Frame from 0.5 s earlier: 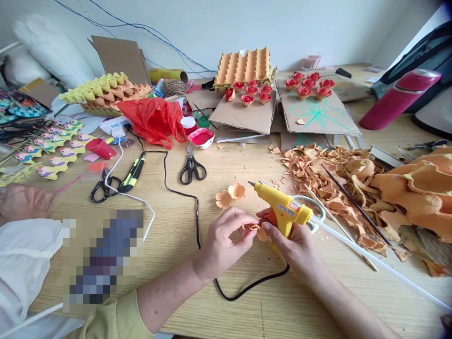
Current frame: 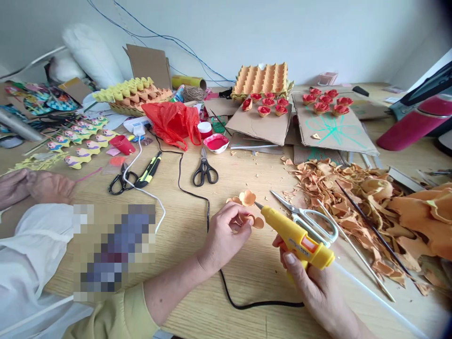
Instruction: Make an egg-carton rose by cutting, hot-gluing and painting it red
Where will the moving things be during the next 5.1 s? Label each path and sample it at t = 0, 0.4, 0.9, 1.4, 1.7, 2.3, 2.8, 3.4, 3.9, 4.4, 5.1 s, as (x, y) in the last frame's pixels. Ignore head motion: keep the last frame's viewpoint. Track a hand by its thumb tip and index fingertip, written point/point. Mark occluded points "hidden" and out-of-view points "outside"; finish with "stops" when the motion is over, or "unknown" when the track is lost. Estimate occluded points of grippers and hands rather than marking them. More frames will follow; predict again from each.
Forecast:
yellow hot glue gun: (297, 241) (286, 246) (284, 247) (284, 247) (285, 247) (286, 247) (288, 247) (318, 224) (290, 225) (288, 228) (287, 229)
orange egg-carton rosebud: (253, 221) (245, 213) (246, 212) (246, 213) (246, 213) (247, 214) (246, 213) (259, 236) (262, 239) stops
left hand: (250, 221)/(253, 219) (244, 213)/(245, 211) (244, 213)/(246, 212) (245, 214)/(247, 211) (245, 215)/(247, 213) (247, 216)/(248, 215) (245, 214)/(247, 212) (256, 232)/(264, 231) (257, 234)/(262, 233) (257, 236)/(264, 236) (256, 234)/(264, 237)
right hand: (284, 253)/(277, 244) (276, 259)/(275, 263) (276, 262)/(275, 266) (276, 260)/(275, 264) (276, 260)/(276, 264) (278, 258)/(278, 264) (277, 259)/(279, 265) (289, 231)/(290, 226) (269, 237)/(270, 236) stops

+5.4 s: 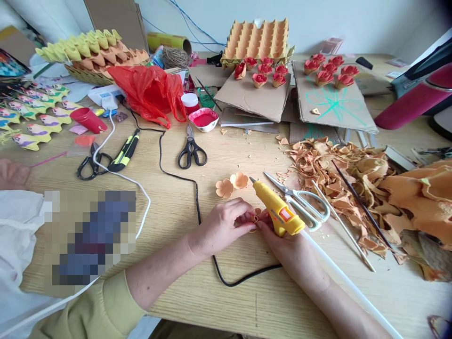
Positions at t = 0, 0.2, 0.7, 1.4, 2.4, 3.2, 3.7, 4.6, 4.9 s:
yellow hot glue gun: (278, 210) (278, 210) (294, 205) hidden (327, 201) (290, 207) (294, 205) (338, 200) (296, 204)
orange egg-carton rosebud: (255, 219) (255, 219) (254, 213) (254, 218) (251, 217) (255, 219) (259, 228) (252, 213) (260, 224)
left hand: (256, 226)/(255, 221) (255, 225)/(255, 221) (249, 218)/(252, 218) (252, 222)/(253, 220) (250, 222)/(252, 219) (249, 224)/(257, 223) (254, 230)/(262, 230) (252, 219)/(253, 217) (255, 230)/(263, 228)
right hand: (257, 220)/(260, 219) (257, 220)/(259, 218) (271, 214)/(270, 209) unknown

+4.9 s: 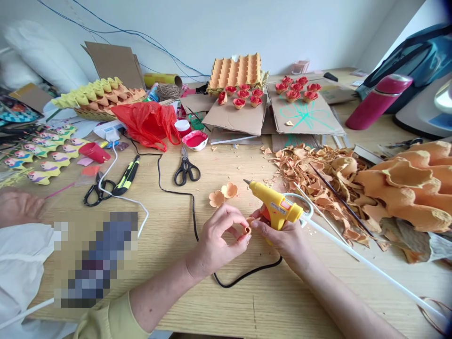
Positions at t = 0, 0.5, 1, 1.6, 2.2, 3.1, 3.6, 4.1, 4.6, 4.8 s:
yellow hot glue gun: (275, 205) (338, 190) (271, 210) (270, 210) (269, 208) (280, 205) (266, 212) (266, 211) (277, 207) (279, 208)
orange egg-carton rosebud: (248, 227) (240, 219) (246, 222) (247, 228) (248, 229) (266, 222) (250, 231) (248, 234) (233, 218) (228, 211)
left hand: (245, 233)/(250, 230) (241, 225)/(241, 221) (246, 230)/(247, 226) (248, 232)/(248, 229) (243, 232)/(242, 213) (233, 216)/(229, 201) (255, 243)/(251, 222) (252, 240)/(251, 229) (238, 226)/(237, 213) (233, 219)/(231, 204)
right hand: (251, 222)/(258, 216) (300, 193)/(310, 194) (251, 224)/(255, 223) (251, 228)/(254, 223) (253, 225)/(252, 221) (269, 215)/(264, 214) (253, 228)/(252, 234) (253, 231)/(253, 238) (263, 215)/(260, 216) (267, 216)/(260, 218)

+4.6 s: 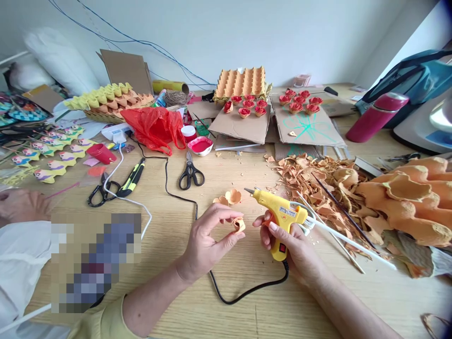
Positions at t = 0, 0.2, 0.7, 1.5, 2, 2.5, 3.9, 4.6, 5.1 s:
yellow hot glue gun: (282, 215) (284, 216) (286, 218) (288, 218) (295, 217) (285, 227) (276, 239) (276, 248) (286, 239)
orange egg-carton rosebud: (239, 224) (234, 217) (222, 206) (213, 198) (237, 222) (228, 210) (231, 214) stops
left hand: (243, 232)/(243, 219) (238, 225)/(237, 211) (220, 209)/(229, 204) (213, 202)/(219, 195) (243, 230)/(243, 219) (236, 217)/(231, 206) (235, 218)/(235, 207) (238, 220)/(239, 212) (237, 218)/(236, 210)
right hand: (268, 222)/(264, 223) (272, 223)/(264, 225) (277, 226)/(268, 228) (282, 225)/(270, 230) (293, 222)/(279, 225) (277, 234)/(264, 241) (265, 247)/(270, 255) (267, 249)/(277, 255) (273, 245)/(282, 253)

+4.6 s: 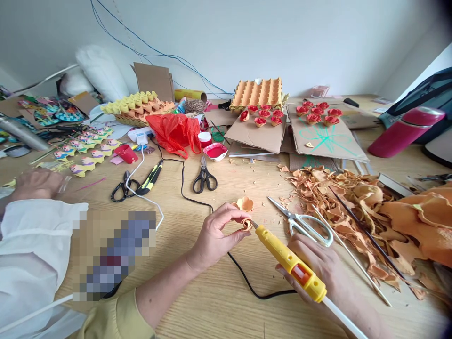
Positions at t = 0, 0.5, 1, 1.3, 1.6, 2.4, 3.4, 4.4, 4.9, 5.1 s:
yellow hot glue gun: (290, 263) (300, 255) (297, 255) (297, 255) (296, 256) (305, 243) (289, 232) stops
orange egg-carton rosebud: (246, 224) (245, 222) (246, 225) (246, 224) (247, 224) (246, 224) (260, 245) (261, 249) stops
left hand: (251, 228)/(253, 220) (250, 226)/(250, 218) (250, 229)/(252, 219) (251, 229)/(253, 219) (251, 229)/(253, 220) (251, 231)/(249, 223) (261, 246)/(262, 242) (261, 249)/(264, 248) stops
right hand: (280, 262)/(291, 270) (286, 259)/(296, 269) (283, 260)/(291, 272) (284, 262)/(293, 273) (285, 262)/(292, 273) (288, 247)/(295, 257) (269, 243)/(270, 238) (267, 247)/(269, 239) stops

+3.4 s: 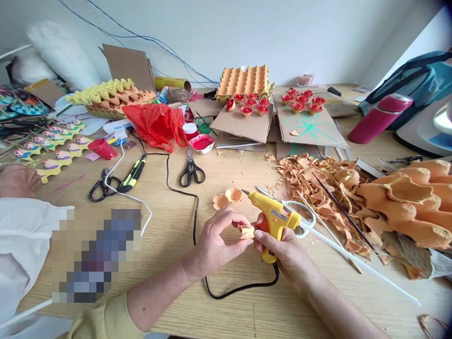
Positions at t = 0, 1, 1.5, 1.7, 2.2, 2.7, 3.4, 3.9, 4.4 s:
left hand: (248, 233)/(249, 229) (248, 237)/(250, 235) (247, 238)/(252, 235) (248, 238)/(251, 236) (249, 239)/(251, 237) (248, 237)/(249, 236) (249, 239)/(248, 240) (253, 241)/(252, 237) (251, 240)/(252, 238)
right hand: (255, 230)/(257, 225) (253, 234)/(256, 226) (254, 234)/(256, 226) (253, 235)/(256, 227) (254, 235)/(255, 227) (251, 238)/(255, 229) (252, 238)/(255, 227) (256, 233)/(256, 225) (256, 235)/(256, 224)

